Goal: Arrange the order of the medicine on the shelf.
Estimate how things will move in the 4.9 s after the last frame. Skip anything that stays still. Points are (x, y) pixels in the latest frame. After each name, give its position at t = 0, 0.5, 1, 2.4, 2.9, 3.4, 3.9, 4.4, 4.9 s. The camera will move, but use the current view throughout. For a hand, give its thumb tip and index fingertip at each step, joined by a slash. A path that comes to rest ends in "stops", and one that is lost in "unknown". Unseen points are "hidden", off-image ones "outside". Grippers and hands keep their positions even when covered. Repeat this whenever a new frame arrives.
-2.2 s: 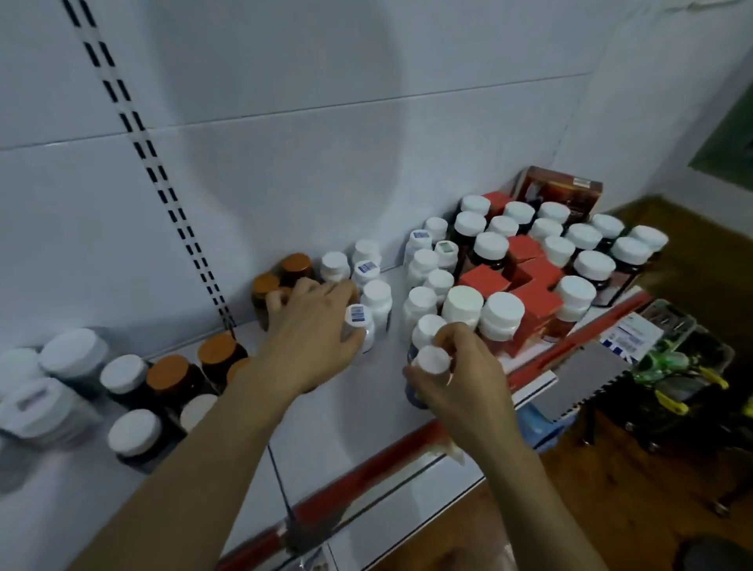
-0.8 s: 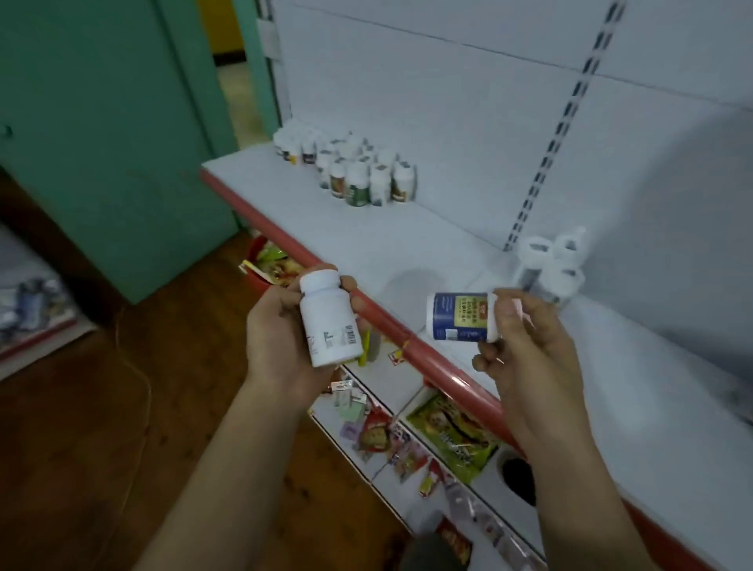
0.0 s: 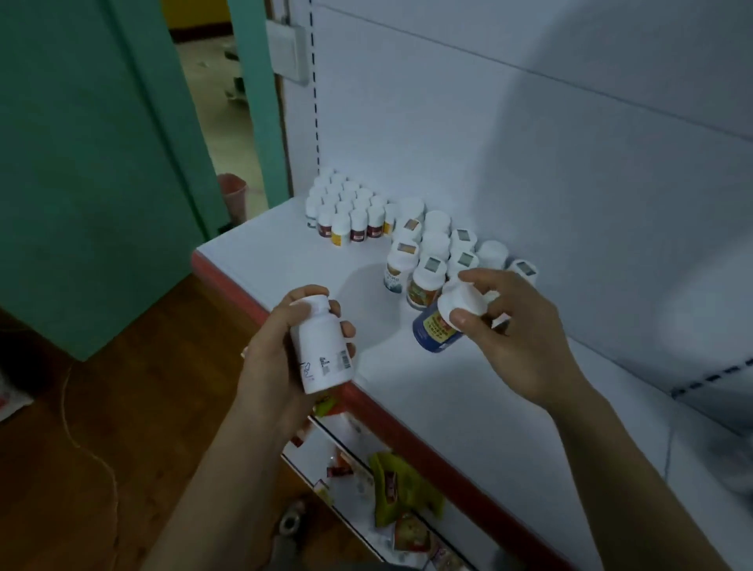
white bottle with blue stripe and cap sticker: (320, 345) (384, 281) (411, 273) (525, 310) stops
white bottle with navy and yellow label: (447, 318) (551, 313) (541, 304) (550, 299) stops
left hand: (319, 312)/(333, 298) (394, 249)/(416, 248) (421, 241)/(441, 238) (464, 301)/(495, 279) (470, 300)/(495, 280) (727, 492)/(743, 423) outside unknown
right hand: (455, 313)/(461, 280) (560, 309)/(573, 294) (554, 303)/(558, 287) (511, 312)/(536, 286) (535, 363)/(578, 344) outside outside unknown

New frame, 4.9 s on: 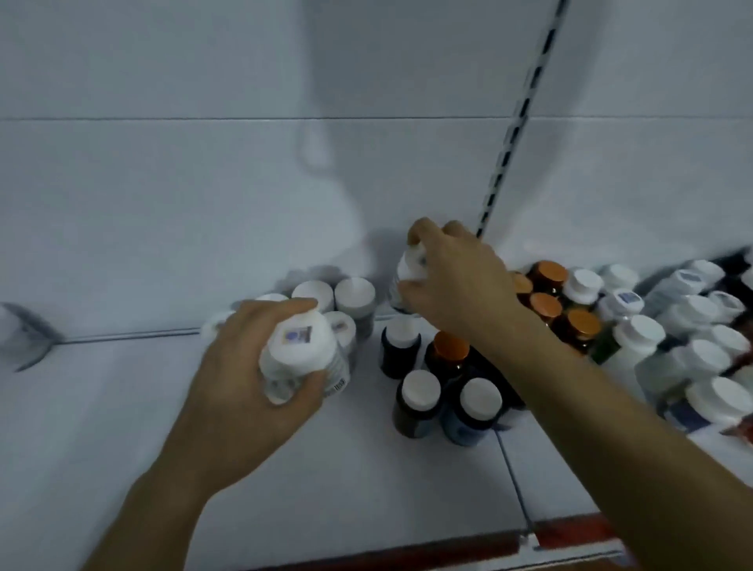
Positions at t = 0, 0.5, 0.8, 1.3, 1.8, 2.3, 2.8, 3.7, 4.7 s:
wide white jar with lid sticker: (306, 353) (312, 367) stops
wide white jar with lid sticker: (411, 277) (396, 298) stops
white bottle with green label: (627, 343) (627, 343) (627, 343) (635, 343) (476, 368) outside hidden outside outside
white bottle with navy and yellow label: (708, 406) (708, 406) (708, 406) (725, 390) (599, 350) outside outside outside outside
left hand: (319, 371)/(314, 308) (351, 367)/(322, 334) (574, 317)/(560, 291) (640, 337)/(644, 313) (451, 377)/(435, 334) unknown
right hand: (407, 279)/(414, 243) (426, 294)/(421, 263) (690, 324)/(684, 299) (741, 398)/(717, 353) (620, 346)/(631, 320) outside outside outside outside

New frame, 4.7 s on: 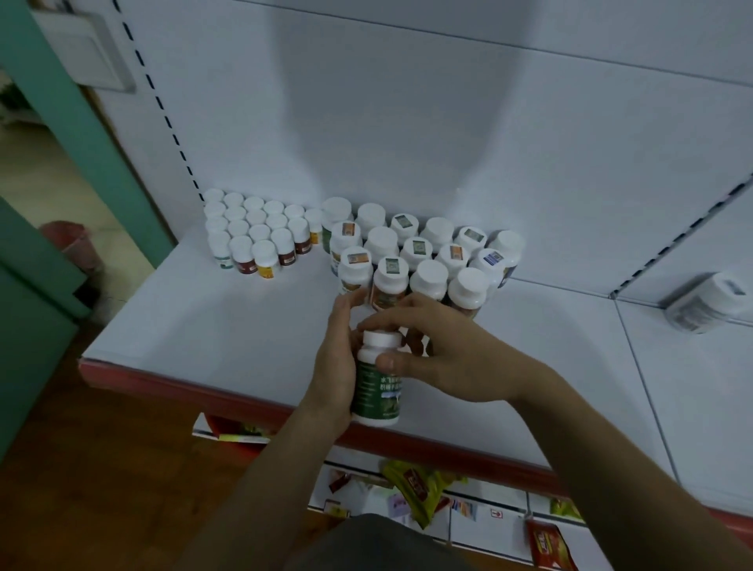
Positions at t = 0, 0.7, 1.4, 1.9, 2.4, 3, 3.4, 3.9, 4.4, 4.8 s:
wide white jar with lid sticker: (708, 303) (708, 303) (708, 303) (708, 303) outside outside outside stops
white bottle with green label: (378, 378) (355, 304) (362, 303) stops
left hand: (344, 296)/(385, 287) (348, 338)/(332, 303) (364, 334)/(331, 278) (359, 352)/(334, 335) (685, 399)/(675, 373) outside outside outside outside outside
right hand: (375, 354)/(364, 330) (351, 300)/(350, 266) (388, 304)/(402, 275) (603, 325)/(621, 307) outside outside outside outside outside outside

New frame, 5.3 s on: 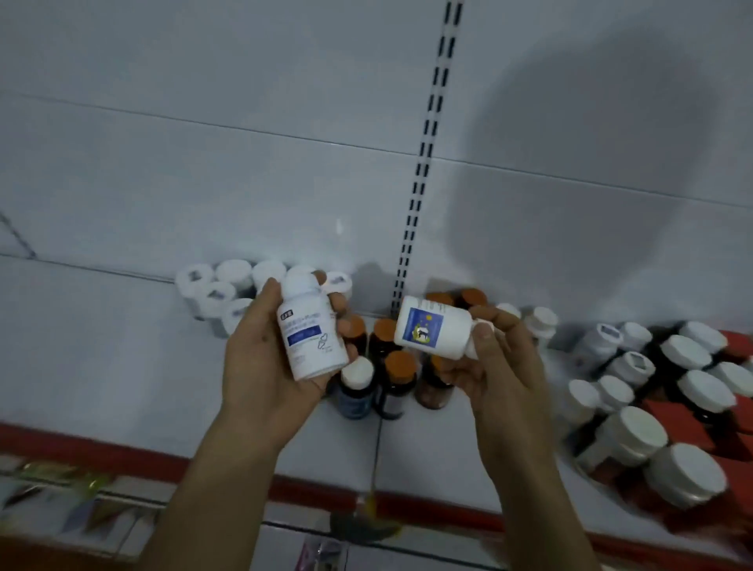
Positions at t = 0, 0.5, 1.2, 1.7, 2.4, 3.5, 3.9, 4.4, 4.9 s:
white bottle with blue stripe and cap sticker: (311, 326) outside outside outside outside outside outside stops
white bottle with blue cartoon label: (442, 330) outside outside outside outside outside outside stops
left hand: (281, 281)/(329, 281) outside outside outside outside outside outside outside (57, 347)/(86, 307)
right hand: (480, 321)/(468, 317) outside outside outside outside outside outside outside (121, 388)/(160, 369)

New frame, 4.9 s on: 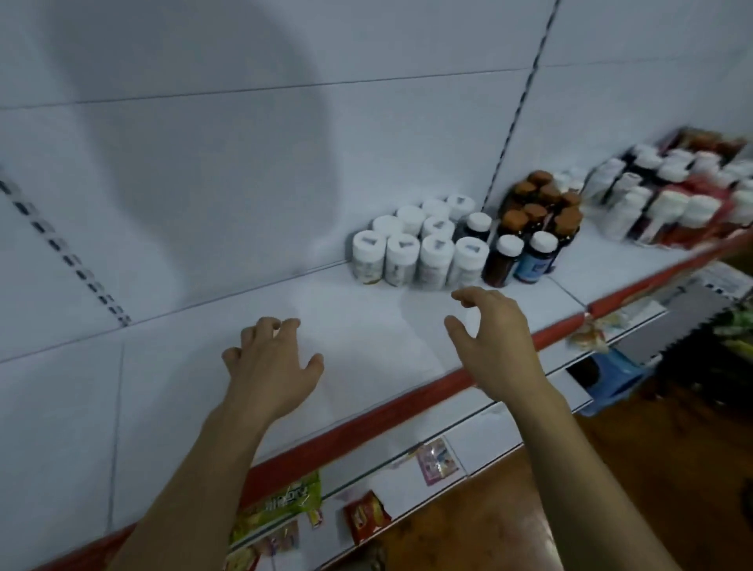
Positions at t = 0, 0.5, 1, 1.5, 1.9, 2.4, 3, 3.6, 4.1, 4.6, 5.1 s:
white bottle with navy and yellow label: hidden (574, 170) (586, 180) (626, 127) (527, 204) (229, 513) outside outside outside outside outside
white bottle with blue cartoon label: (622, 215) (622, 215) (618, 216) (648, 157) (559, 200) (370, 346) outside outside outside outside outside
left hand: (319, 347)/(293, 313) (466, 208)/(466, 188) (572, 176)/(578, 165) (600, 138)/(585, 129) (507, 185)/(460, 202) (78, 547)/(144, 455) unknown
right hand: (449, 317)/(455, 295) (593, 245)/(598, 228) (634, 214)/(621, 194) (666, 161)/(669, 135) (592, 183)/(583, 193) (389, 350)/(392, 333) outside outside outside outside outside

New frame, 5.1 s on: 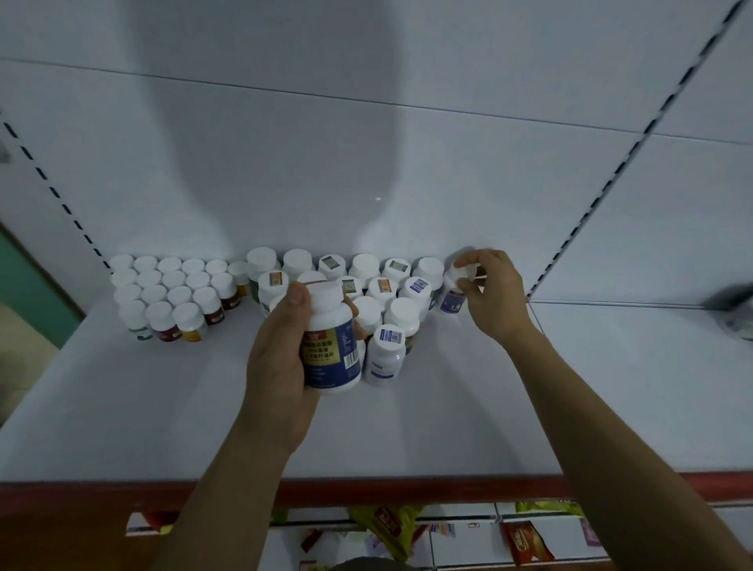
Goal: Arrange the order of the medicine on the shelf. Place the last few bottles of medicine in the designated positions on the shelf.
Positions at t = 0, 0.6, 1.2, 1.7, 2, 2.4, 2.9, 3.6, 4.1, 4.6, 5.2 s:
white bottle with navy and yellow label: (329, 338) (447, 331) (456, 309) (441, 307) stops
left hand: (295, 295)/(335, 288) (404, 267)/(482, 271) (434, 348)/(423, 293) (422, 350)/(417, 295) (425, 346)/(419, 293) (583, 359)/(566, 316) outside outside outside outside outside
right hand: (468, 287)/(458, 269) (451, 300)/(445, 273) (465, 307)/(459, 281) (448, 303)/(443, 274) (455, 305)/(461, 274) (702, 412)/(700, 379) outside outside outside outside outside

